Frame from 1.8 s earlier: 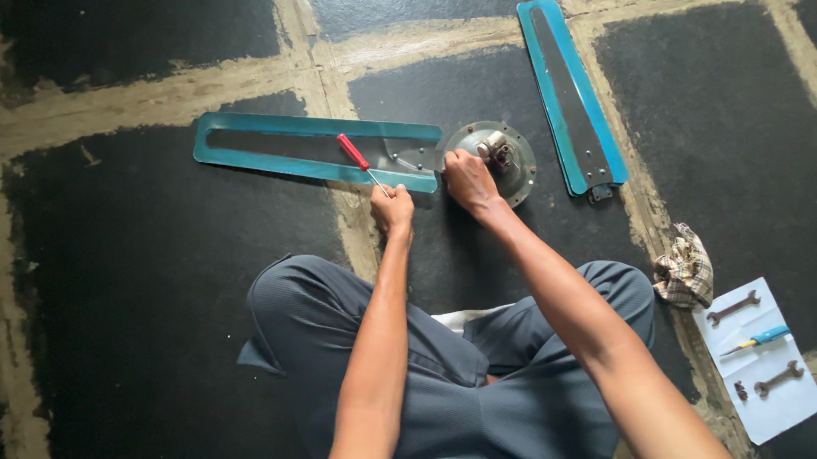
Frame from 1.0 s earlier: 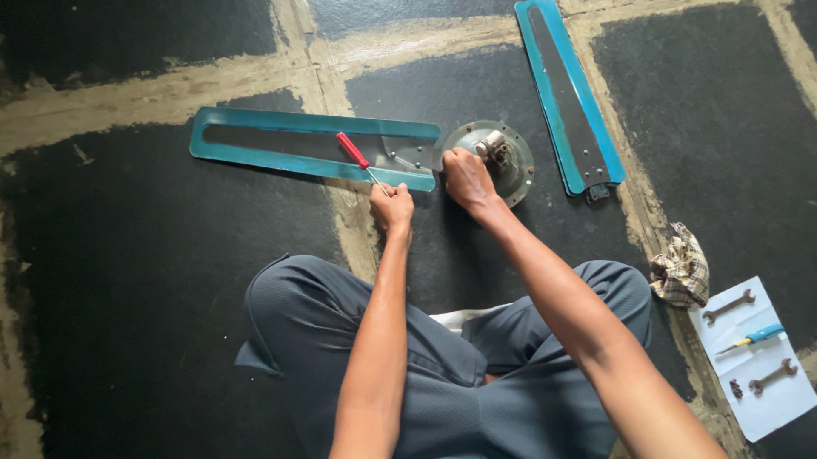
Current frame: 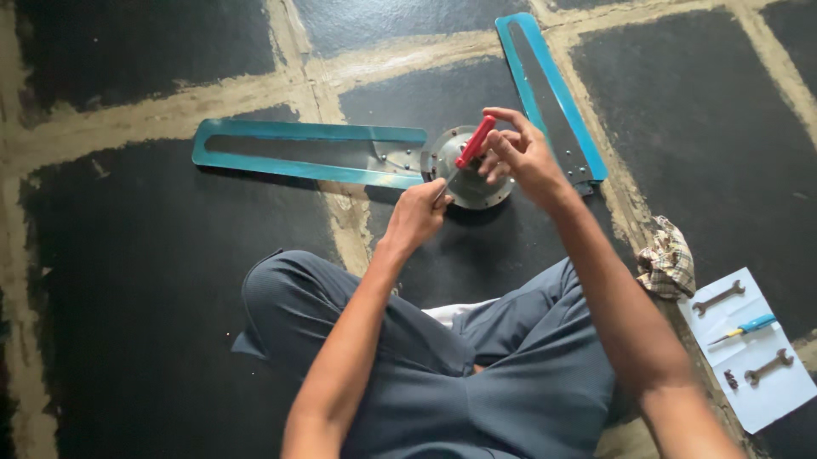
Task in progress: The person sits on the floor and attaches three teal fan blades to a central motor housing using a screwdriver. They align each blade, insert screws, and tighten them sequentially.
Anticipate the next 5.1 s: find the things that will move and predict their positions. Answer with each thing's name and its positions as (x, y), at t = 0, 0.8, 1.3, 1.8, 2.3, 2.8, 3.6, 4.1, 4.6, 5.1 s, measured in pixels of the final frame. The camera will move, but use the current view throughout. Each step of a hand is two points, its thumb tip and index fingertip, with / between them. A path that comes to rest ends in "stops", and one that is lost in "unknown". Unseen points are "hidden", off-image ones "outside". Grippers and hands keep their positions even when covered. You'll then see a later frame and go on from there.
red-handled screwdriver: (463, 161) (491, 148) (472, 142) (477, 141) (484, 142) (479, 146) (476, 146) (476, 147) (463, 143) (458, 143)
left hand: (448, 196)/(435, 196) (435, 193)/(437, 212) (408, 181)/(409, 183) stops
right hand: (492, 139)/(487, 117) (529, 144)/(516, 133) (510, 138)/(491, 134) (512, 135)/(501, 127) (518, 138)/(506, 129) (514, 144)/(494, 138) (507, 143)/(492, 136) (504, 141)/(491, 136) (484, 132)/(480, 130) (462, 131)/(481, 120)

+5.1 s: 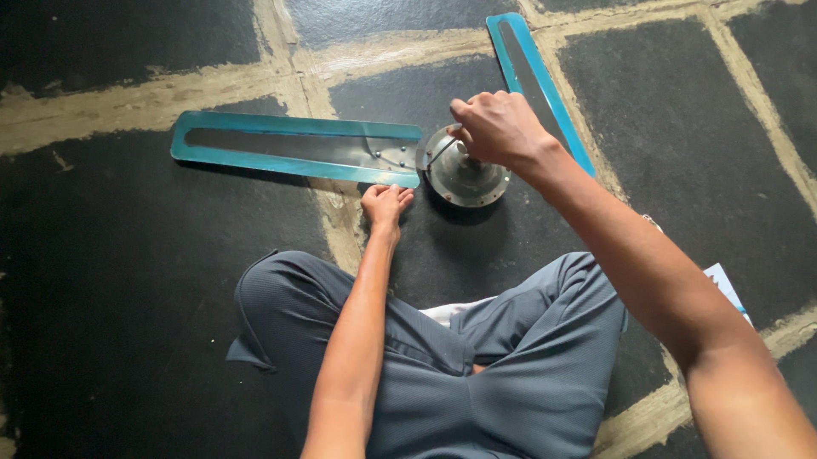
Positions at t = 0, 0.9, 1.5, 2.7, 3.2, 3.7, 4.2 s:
right hand: (453, 133)/(471, 121) (451, 137)/(459, 111) (444, 131)/(472, 121) (475, 137)/(478, 108) (447, 136)/(474, 129) (449, 138)/(470, 109) (447, 130)/(482, 128)

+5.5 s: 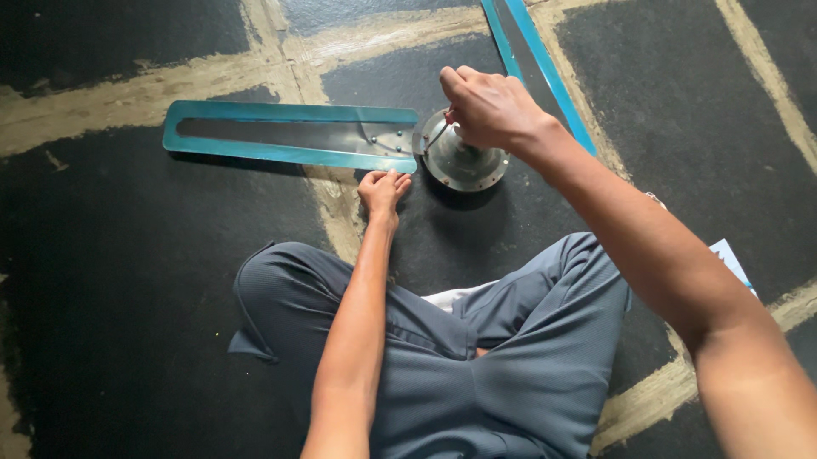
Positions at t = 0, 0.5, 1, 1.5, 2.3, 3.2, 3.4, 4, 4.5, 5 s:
right hand: (446, 112)/(457, 88) (431, 112)/(454, 98) (456, 116)/(465, 79) (447, 109)/(482, 105) (441, 113)/(462, 99) (452, 113)/(461, 102) (452, 114)/(460, 104) (452, 114)/(464, 103) (452, 113)/(462, 102) (439, 111)/(464, 96)

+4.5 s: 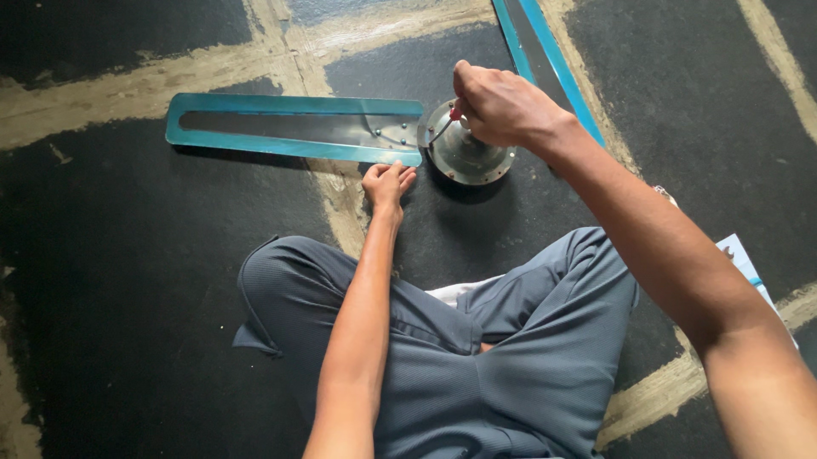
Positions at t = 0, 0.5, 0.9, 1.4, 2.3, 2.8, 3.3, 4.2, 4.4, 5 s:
right hand: (459, 104)/(469, 92) (445, 102)/(472, 87) (449, 106)/(471, 84) (456, 104)/(467, 83) (455, 109)/(474, 100) (473, 114)/(482, 84) (450, 102)/(479, 96) (456, 104)/(474, 96) (451, 111)/(468, 99) (460, 117)/(472, 102)

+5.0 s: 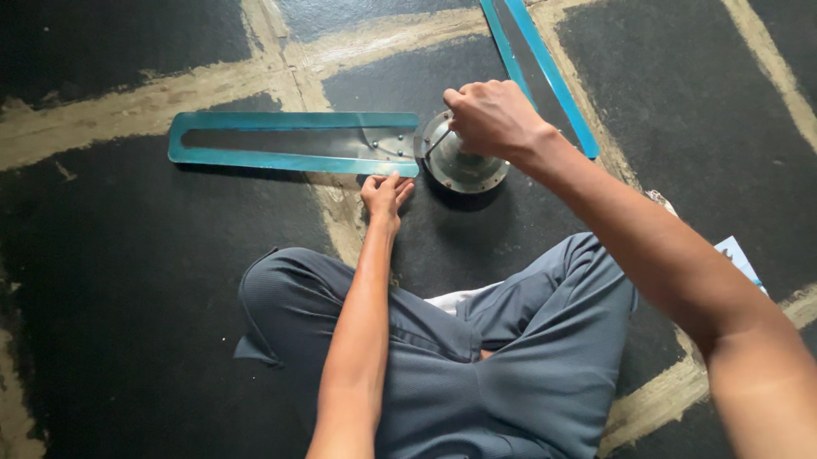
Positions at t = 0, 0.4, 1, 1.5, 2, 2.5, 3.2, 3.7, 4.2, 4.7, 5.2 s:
red-handled screwdriver: (444, 136) (448, 144) (444, 143) (434, 147) (429, 151) (426, 156) hidden hidden hidden (478, 141) (453, 236)
teal fan blade: (294, 142) (290, 149) (288, 149) (289, 148) (289, 149) (290, 151) (285, 151) (285, 152) (288, 151) (288, 148) (310, 140)
left hand: (394, 172)/(388, 177) (392, 174)/(396, 175) (393, 176)/(394, 177) (392, 176)/(394, 177) (392, 175)/(394, 177) (393, 178)/(394, 178) (392, 177)/(394, 178) (391, 177)/(391, 178) (390, 177)/(391, 177) (383, 178)/(385, 178) (399, 205)/(405, 197)
right hand: (452, 124)/(463, 109) (470, 134)/(482, 139) (473, 138)/(474, 135) (461, 137)/(460, 134) (450, 136)/(449, 129) (455, 147)/(450, 139) (445, 153)/(452, 155) (439, 149)/(452, 154) (440, 152)/(446, 156) (506, 153)/(519, 155) (470, 252)/(470, 241)

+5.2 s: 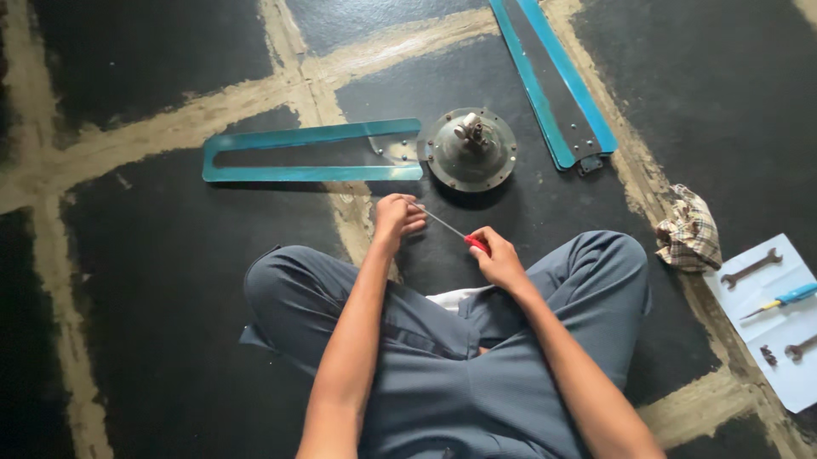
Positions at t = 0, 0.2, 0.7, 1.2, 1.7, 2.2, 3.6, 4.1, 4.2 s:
red-handled screwdriver: (458, 233) (454, 238) (449, 235) (446, 230) (457, 233) (461, 237) (470, 245) stops
teal fan blade: (314, 153) (314, 153) (314, 153) (314, 153) (314, 153) (314, 153) (306, 146) (331, 84) (336, 65)
round metal fan motor housing: (471, 150) (471, 150) (471, 150) (471, 150) (471, 150) (471, 150) (457, 154) (462, 139) (462, 132)
left hand: (405, 205)/(412, 197) (407, 216)/(413, 203) (417, 211)/(422, 211) (418, 208)/(420, 211) (421, 213)/(419, 213) (424, 221)/(417, 223) (443, 190)/(429, 170) (433, 166)/(424, 145) (432, 158)/(423, 136)
right hand: (472, 248)/(473, 237) (472, 251)/(472, 242) (471, 248)/(471, 240) (473, 246)/(474, 240) (489, 246)/(487, 237) (491, 244)/(490, 234) (491, 165)/(494, 145) (490, 160)/(501, 141) (487, 158)/(501, 140)

